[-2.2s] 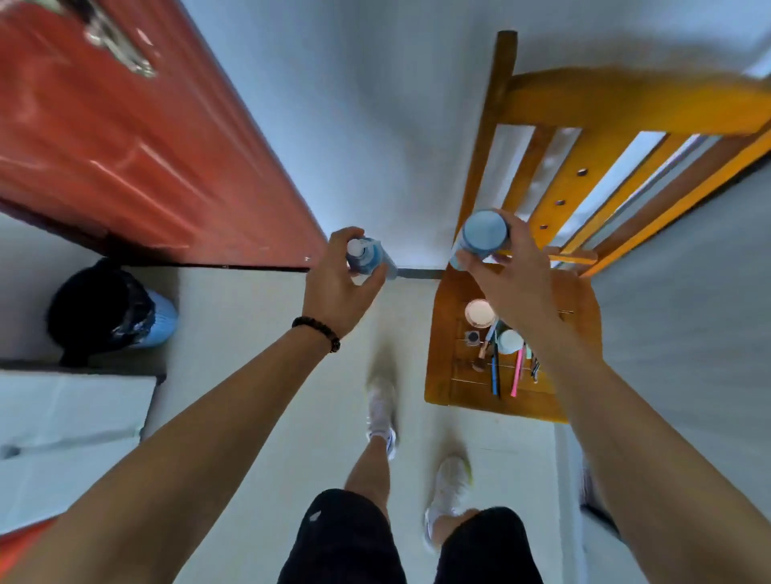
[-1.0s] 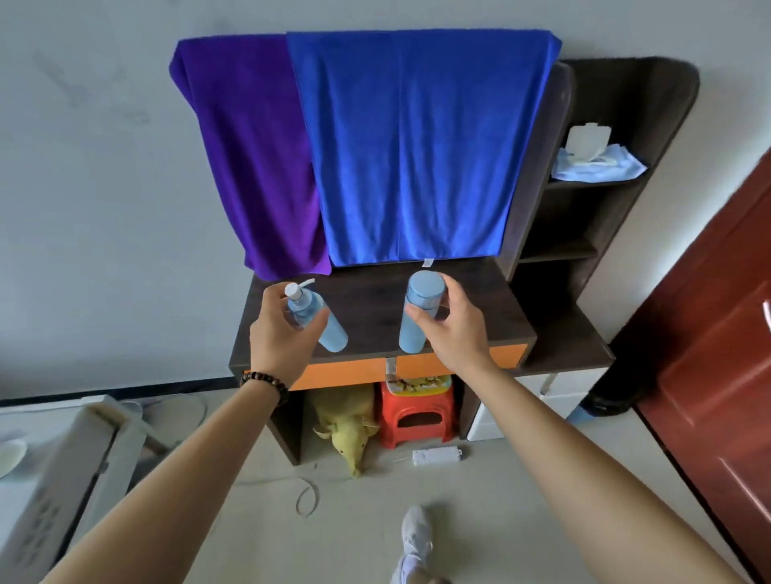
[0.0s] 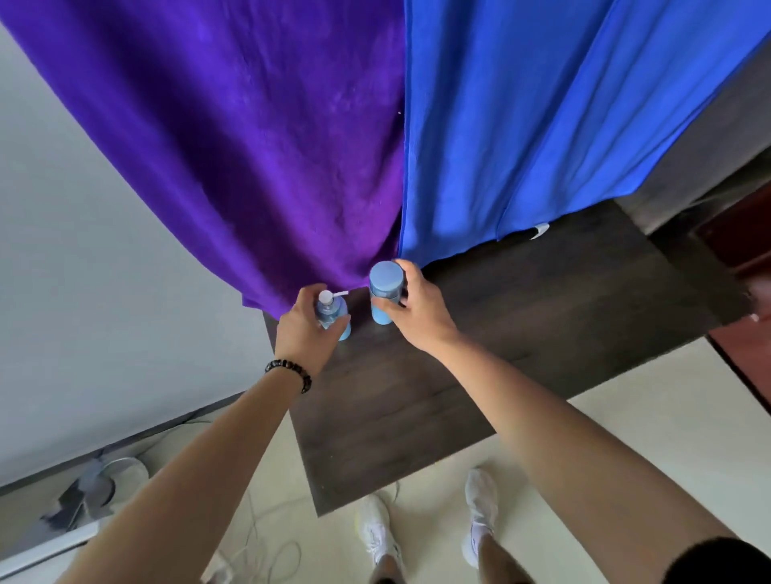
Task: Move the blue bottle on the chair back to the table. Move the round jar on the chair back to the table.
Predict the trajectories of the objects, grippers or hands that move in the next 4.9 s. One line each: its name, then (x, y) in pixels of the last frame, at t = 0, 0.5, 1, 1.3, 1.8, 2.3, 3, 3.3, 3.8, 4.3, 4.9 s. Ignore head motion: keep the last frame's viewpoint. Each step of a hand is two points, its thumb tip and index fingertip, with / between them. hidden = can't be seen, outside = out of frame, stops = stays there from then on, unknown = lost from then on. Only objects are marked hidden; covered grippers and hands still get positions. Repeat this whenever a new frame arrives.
left hand: (346, 314)/(328, 295) (344, 290)/(323, 256) outside outside unknown
right hand: (371, 302)/(389, 267) (415, 283)/(433, 239) outside outside unknown

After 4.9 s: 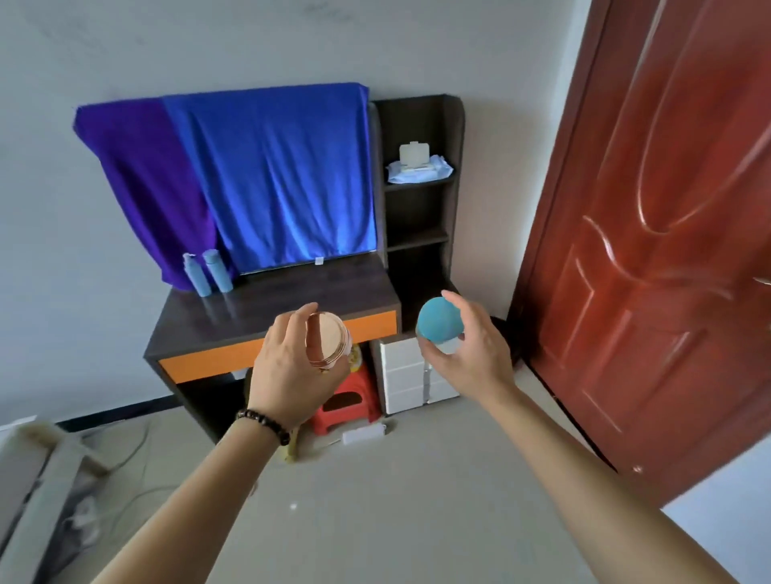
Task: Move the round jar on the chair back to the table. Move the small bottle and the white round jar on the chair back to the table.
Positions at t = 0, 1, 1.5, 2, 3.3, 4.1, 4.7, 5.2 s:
round jar with shiny rose-gold lid: (326, 338) (252, 258) (259, 276) stops
round teal jar: (440, 320) (296, 252) (286, 271) stops
left hand: (347, 357)/(316, 306) (262, 260)/(245, 249) (265, 278)/(257, 271) (264, 270)/(259, 261) outside outside outside outside
right hand: (419, 341)/(444, 292) (288, 261)/(297, 239) (278, 276)/(288, 261) (285, 264)/(298, 248) outside outside outside outside

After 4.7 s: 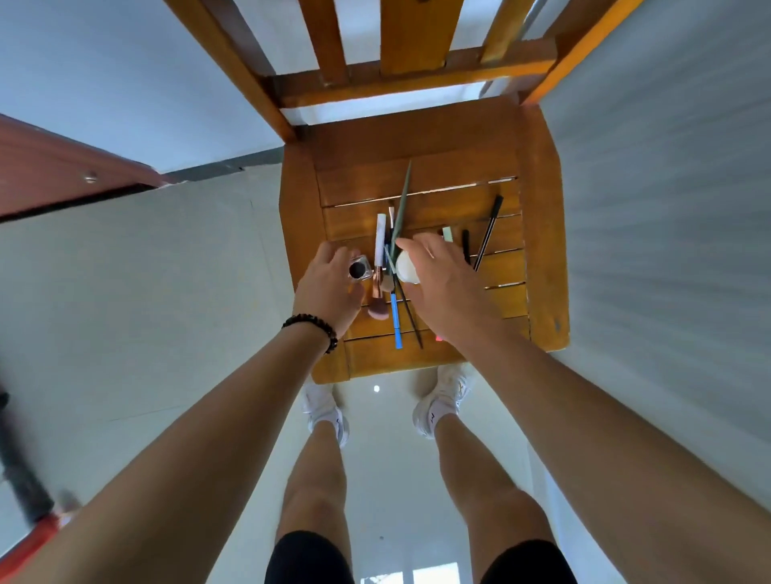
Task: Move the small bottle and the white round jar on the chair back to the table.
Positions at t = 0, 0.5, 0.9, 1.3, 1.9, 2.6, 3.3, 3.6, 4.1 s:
small square glass bottle: (358, 269) (205, 263) hidden hidden hidden outside outside hidden hidden
white round jar: (408, 266) (412, 223) hidden hidden hidden outside outside outside hidden
left hand: (362, 282)/(357, 252) (245, 282)/(196, 234) unknown
right hand: (409, 285)/(401, 237) (383, 272)/(411, 165) unknown

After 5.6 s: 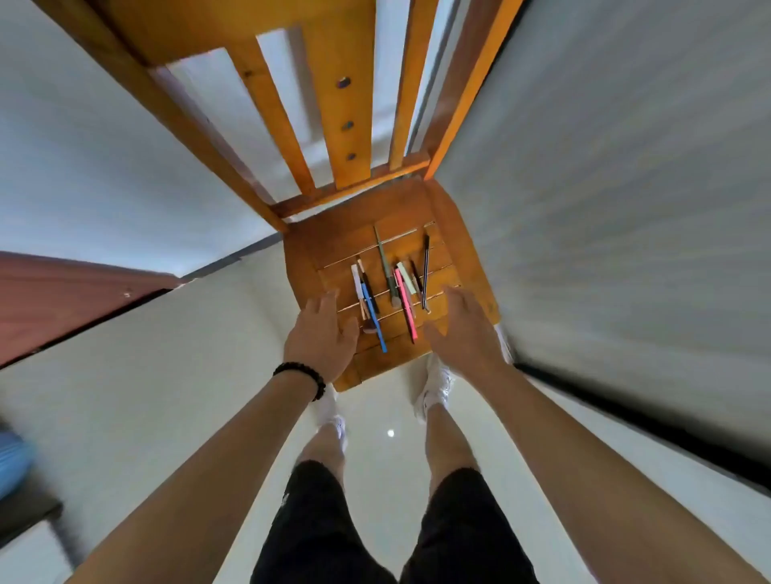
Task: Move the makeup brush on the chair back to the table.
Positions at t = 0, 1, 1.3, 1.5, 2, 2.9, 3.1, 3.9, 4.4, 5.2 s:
white-handled makeup brush and blue pencil: (367, 305) (351, 295) (343, 278) (312, 259) hidden hidden hidden outside outside hidden
pale green tube and black pencil: (414, 275) (410, 263) (412, 249) (408, 225) hidden hidden hidden hidden outside hidden
left hand: (351, 311)/(335, 290) (355, 286)/(347, 284) (350, 271)/(341, 270) (325, 252)/(312, 252) unknown
right hand: (425, 315)/(444, 283) (410, 270)/(417, 268) (413, 258)/(421, 257) (409, 237)/(415, 229) unknown

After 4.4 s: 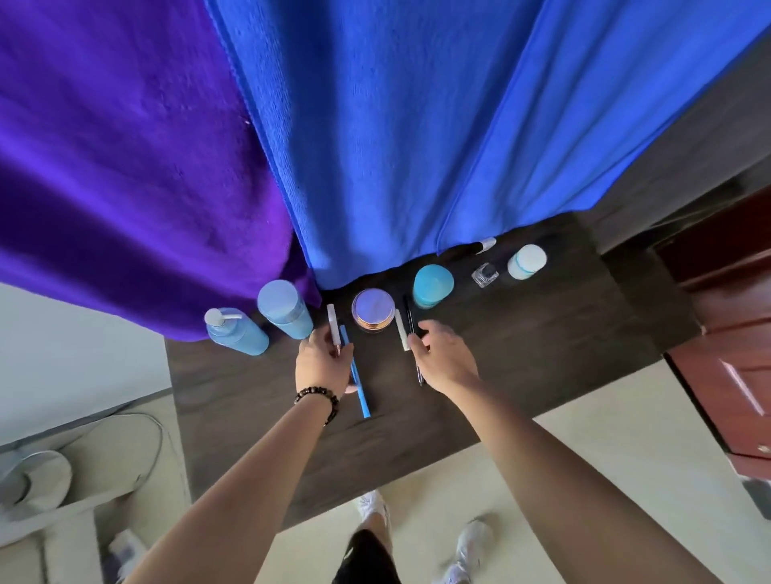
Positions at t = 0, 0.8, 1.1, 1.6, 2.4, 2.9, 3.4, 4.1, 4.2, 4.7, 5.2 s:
left hand: (350, 346)/(340, 337) outside outside outside outside outside outside outside outside outside outside
right hand: (413, 333)/(420, 323) outside outside outside outside outside outside outside outside outside outside

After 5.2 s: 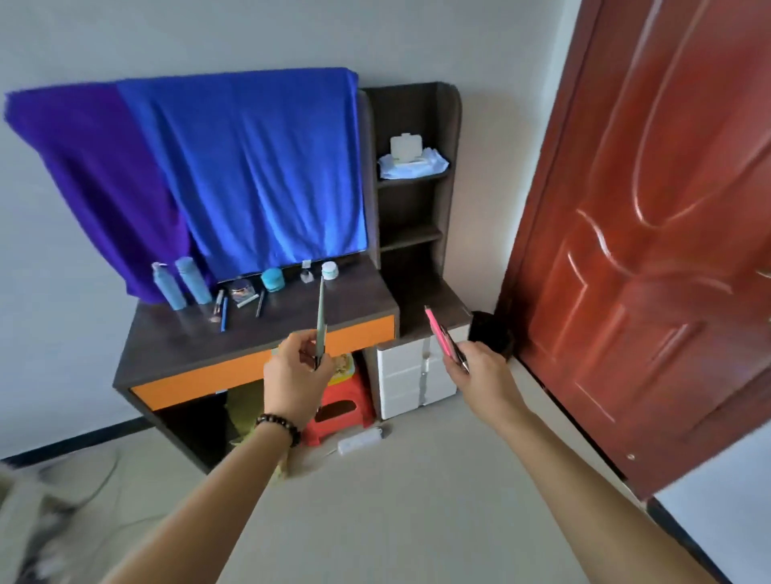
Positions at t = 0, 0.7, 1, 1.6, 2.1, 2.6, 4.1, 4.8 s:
green makeup brush and small black brush: (320, 325) (260, 271) (279, 274) (287, 292) stops
pink pen and thin makeup pencils: (443, 337) (321, 280) (317, 276) (317, 284) stops
left hand: (329, 358)/(324, 340) (267, 284)/(263, 272) (281, 283)/(273, 275) (288, 287)/(283, 286) (352, 236)/(353, 229) (618, 371)/(627, 349) outside outside
right hand: (448, 360)/(457, 367) (323, 284)/(330, 288) (319, 279)/(325, 282) (320, 282)/(332, 277) (394, 248)/(413, 239) (679, 479)/(730, 487) outside outside

